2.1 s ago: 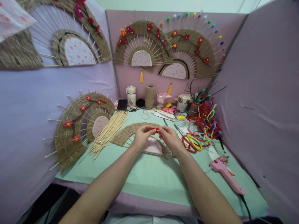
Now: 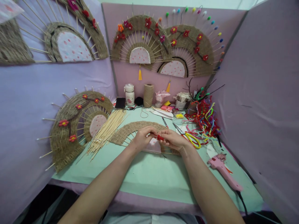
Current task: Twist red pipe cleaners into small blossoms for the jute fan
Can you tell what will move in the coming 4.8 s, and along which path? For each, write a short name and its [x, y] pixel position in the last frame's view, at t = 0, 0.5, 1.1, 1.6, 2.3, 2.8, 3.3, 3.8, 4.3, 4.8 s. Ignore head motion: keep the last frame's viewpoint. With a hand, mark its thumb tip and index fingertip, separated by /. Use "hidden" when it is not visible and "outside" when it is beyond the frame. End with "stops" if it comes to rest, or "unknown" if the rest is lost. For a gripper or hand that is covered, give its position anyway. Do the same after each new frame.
red pipe cleaner blossom: [160, 138] [157, 130] [154, 133] [154, 133] [155, 134] [154, 130] stops
left hand: [155, 135]/[158, 136] [154, 128]/[151, 127] [157, 134]/[153, 130] [156, 133]/[151, 130] [156, 134]/[153, 130] [155, 131]/[154, 125] [156, 131]/[155, 130] [156, 131]/[152, 127] [154, 130]/[152, 126] [153, 129]/[151, 126]
right hand: [158, 135]/[159, 138] [156, 130]/[156, 133] [156, 132]/[154, 134] [157, 131]/[154, 132] [156, 132]/[154, 133] [158, 132]/[155, 128] [158, 129]/[156, 130] [158, 128]/[158, 128] [157, 129]/[156, 130] [157, 129]/[155, 130]

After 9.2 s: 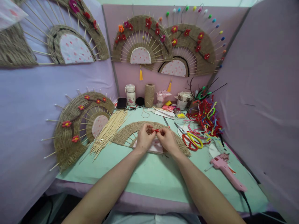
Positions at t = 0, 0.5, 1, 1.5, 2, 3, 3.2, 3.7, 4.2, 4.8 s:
right hand: [158, 132]/[157, 135] [160, 128]/[158, 126] [160, 129]/[157, 129] [159, 130]/[157, 133] [158, 130]/[160, 136] [158, 132]/[154, 128] [159, 132]/[154, 129] [158, 132]/[154, 130] [158, 130]/[157, 133] [159, 129]/[157, 126]

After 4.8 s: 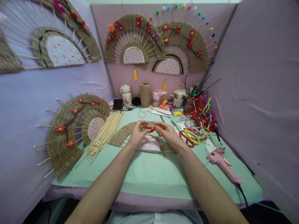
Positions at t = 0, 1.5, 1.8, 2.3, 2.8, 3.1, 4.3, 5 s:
red pipe cleaner blossom: [152, 129] [153, 131] [155, 136] [150, 129] [152, 128] [151, 129] stops
left hand: [151, 129]/[148, 123] [153, 131]/[149, 128] [153, 136]/[155, 137] [153, 131]/[148, 124] [153, 129]/[147, 124] [150, 129]/[146, 125] [150, 132]/[150, 125] [150, 131]/[153, 129]
right hand: [155, 128]/[153, 125] [154, 128]/[154, 130] [154, 133]/[156, 136] [153, 130]/[152, 130] [155, 127]/[154, 130] [157, 125]/[153, 128] [154, 131]/[151, 130] [155, 130]/[153, 131]

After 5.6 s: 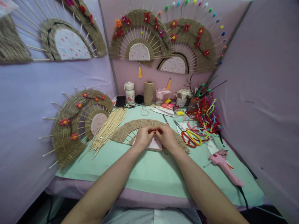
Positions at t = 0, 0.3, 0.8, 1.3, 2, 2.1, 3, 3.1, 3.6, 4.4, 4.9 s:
red pipe cleaner blossom: [155, 131] [157, 129] [156, 128] [153, 124] [155, 125] [154, 125] [158, 128] [158, 129] [155, 124] stops
left hand: [153, 132]/[156, 130] [154, 130]/[155, 125] [157, 130]/[159, 128] [154, 127]/[155, 125] [156, 128]/[158, 127] [155, 127]/[157, 125] [156, 129]/[159, 129] [157, 130]/[159, 131] [156, 126]/[158, 126] stops
right hand: [157, 131]/[155, 131] [160, 128]/[158, 129] [160, 127]/[159, 127] [156, 128]/[154, 127] [159, 126]/[155, 126] [163, 124]/[159, 121] [161, 128]/[157, 127] [161, 128]/[158, 128] [158, 127]/[155, 128] [160, 126]/[157, 125] [161, 126]/[157, 126]

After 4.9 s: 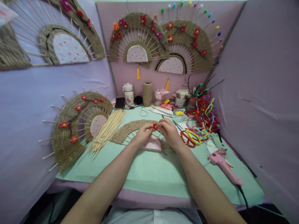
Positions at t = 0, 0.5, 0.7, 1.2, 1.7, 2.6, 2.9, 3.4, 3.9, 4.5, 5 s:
left hand: [156, 128]/[158, 128] [154, 126]/[156, 126] [153, 126]/[156, 125] [153, 126]/[156, 125] [152, 125]/[154, 124] [152, 125]/[154, 124] [156, 128]/[158, 128] stops
right hand: [159, 126]/[156, 126] [157, 126]/[157, 128] [156, 127]/[154, 129] [156, 127]/[156, 130] [154, 127]/[154, 130] [154, 128]/[153, 130] [162, 122]/[160, 124] [160, 126]/[158, 128] stops

